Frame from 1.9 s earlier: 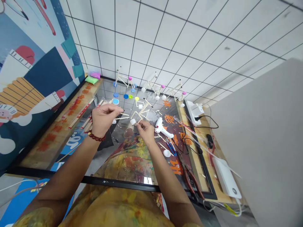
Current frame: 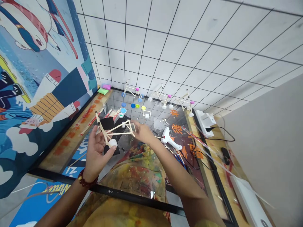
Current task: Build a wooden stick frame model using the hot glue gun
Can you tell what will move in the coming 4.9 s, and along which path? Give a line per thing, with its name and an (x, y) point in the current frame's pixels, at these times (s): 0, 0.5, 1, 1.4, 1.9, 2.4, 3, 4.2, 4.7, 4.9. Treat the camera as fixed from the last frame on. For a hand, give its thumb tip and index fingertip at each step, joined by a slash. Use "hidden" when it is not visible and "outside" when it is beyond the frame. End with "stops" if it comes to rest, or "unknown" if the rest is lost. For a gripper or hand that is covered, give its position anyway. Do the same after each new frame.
wooden stick frame with one white cap wheel: (114, 131) (118, 123) (132, 117) (140, 117) (142, 124) (142, 125) (142, 126) (142, 127) (142, 127) (142, 131)
stick axle piece with two white cap wheels: (127, 125) (137, 156) (157, 153) (164, 145) (165, 131) (161, 129) (159, 130) (155, 133) stops
left hand: (115, 145)/(97, 125) (121, 137)/(105, 117) (132, 131)/(119, 113) (139, 129)/(129, 111) (138, 136)/(129, 117) (137, 135)/(128, 116) (136, 135)/(129, 117) (136, 135)/(135, 122) (151, 142)/(159, 132) (160, 161)/(166, 162)
right hand: (131, 131)/(129, 123) (148, 169)/(137, 158) (155, 149)/(149, 145) (160, 139)/(157, 143) (159, 130)/(155, 126) (154, 128)/(152, 124) (151, 129)/(149, 123) (150, 125)/(150, 126) stops

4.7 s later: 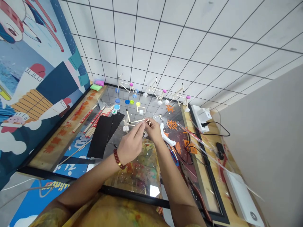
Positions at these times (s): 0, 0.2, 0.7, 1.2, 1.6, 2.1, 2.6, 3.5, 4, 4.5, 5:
wooden stick frame with one white cap wheel: (134, 123) (135, 127) (135, 123) (133, 123) (130, 122) (126, 117) (124, 118) stops
stick axle piece with two white cap wheels: (146, 132) (145, 130) (144, 129) (142, 127) (143, 128) (144, 130) (144, 129) (143, 129) (142, 129) stops
left hand: (141, 139)/(149, 128) (148, 157)/(154, 158) (133, 133)/(130, 116) (127, 135)/(123, 120) (140, 128)/(146, 117) (138, 124)/(140, 123) (136, 125)/(140, 122) stops
right hand: (142, 121)/(142, 122) (143, 122)/(143, 122) (143, 121)/(142, 122) (142, 121)/(142, 123) (143, 122)/(142, 124) (140, 126)/(141, 124) (140, 127)/(141, 124) (139, 128)/(139, 127) (138, 129)/(139, 128) (139, 129)/(135, 119) (140, 123)/(136, 120)

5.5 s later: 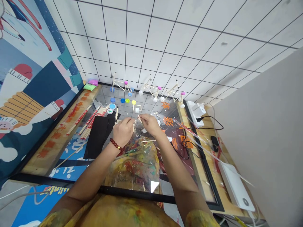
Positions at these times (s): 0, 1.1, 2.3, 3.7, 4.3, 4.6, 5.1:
stick axle piece with two white cap wheels: (142, 124) (137, 123) (135, 124) stops
right hand: (140, 119)/(136, 119) (137, 119)/(134, 118) (134, 123)/(133, 119) (137, 120)/(131, 120) (134, 124)/(131, 119) stops

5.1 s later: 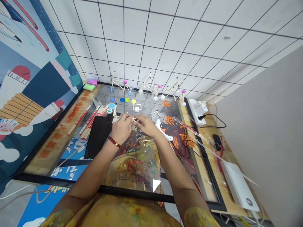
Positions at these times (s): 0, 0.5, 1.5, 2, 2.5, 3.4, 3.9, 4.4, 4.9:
wooden stick frame with one white cap wheel: (116, 117) (116, 116) (116, 116) (116, 117) (116, 118) (120, 122) (118, 123) (119, 125) (119, 122)
left hand: (130, 121)/(133, 117) (131, 120)/(133, 118) (130, 120)/(133, 117) (129, 121)/(132, 115) (129, 122)/(133, 117) (134, 134)/(135, 136) (126, 142)/(130, 140) (84, 122)/(85, 123) (116, 124)/(115, 113)

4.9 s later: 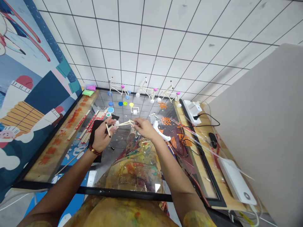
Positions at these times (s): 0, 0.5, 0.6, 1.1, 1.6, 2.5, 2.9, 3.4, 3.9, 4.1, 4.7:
wooden stick frame with one white cap wheel: (118, 125) (122, 119) (122, 119) (122, 119) (122, 120) (124, 121) (121, 121) (123, 124) (121, 121) (124, 119) (127, 121)
left hand: (115, 127)/(114, 117) (122, 122)/(121, 108) (120, 119)/(120, 109) (120, 112)/(119, 109) (119, 113)/(119, 110) (123, 116)/(122, 112) (120, 116)/(118, 112) (121, 118)/(120, 115) (119, 115)/(115, 109) (119, 119)/(108, 106) (121, 122)/(121, 124)

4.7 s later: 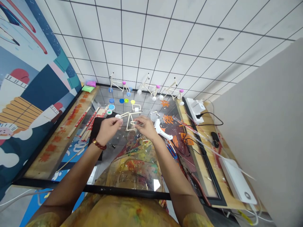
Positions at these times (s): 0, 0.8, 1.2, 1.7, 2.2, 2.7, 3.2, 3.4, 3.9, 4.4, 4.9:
wooden stick frame with one white cap wheel: (128, 119) (128, 117) (124, 116) (122, 118) stops
left hand: (122, 120)/(122, 121) (130, 117)/(128, 117) (126, 115)/(123, 116) (128, 118)/(124, 117) (126, 118)/(122, 116) (126, 118)/(122, 117) (126, 117)/(122, 117) (127, 117)/(122, 117) (126, 117)/(123, 116) (131, 119)/(126, 116) (127, 119)/(124, 115)

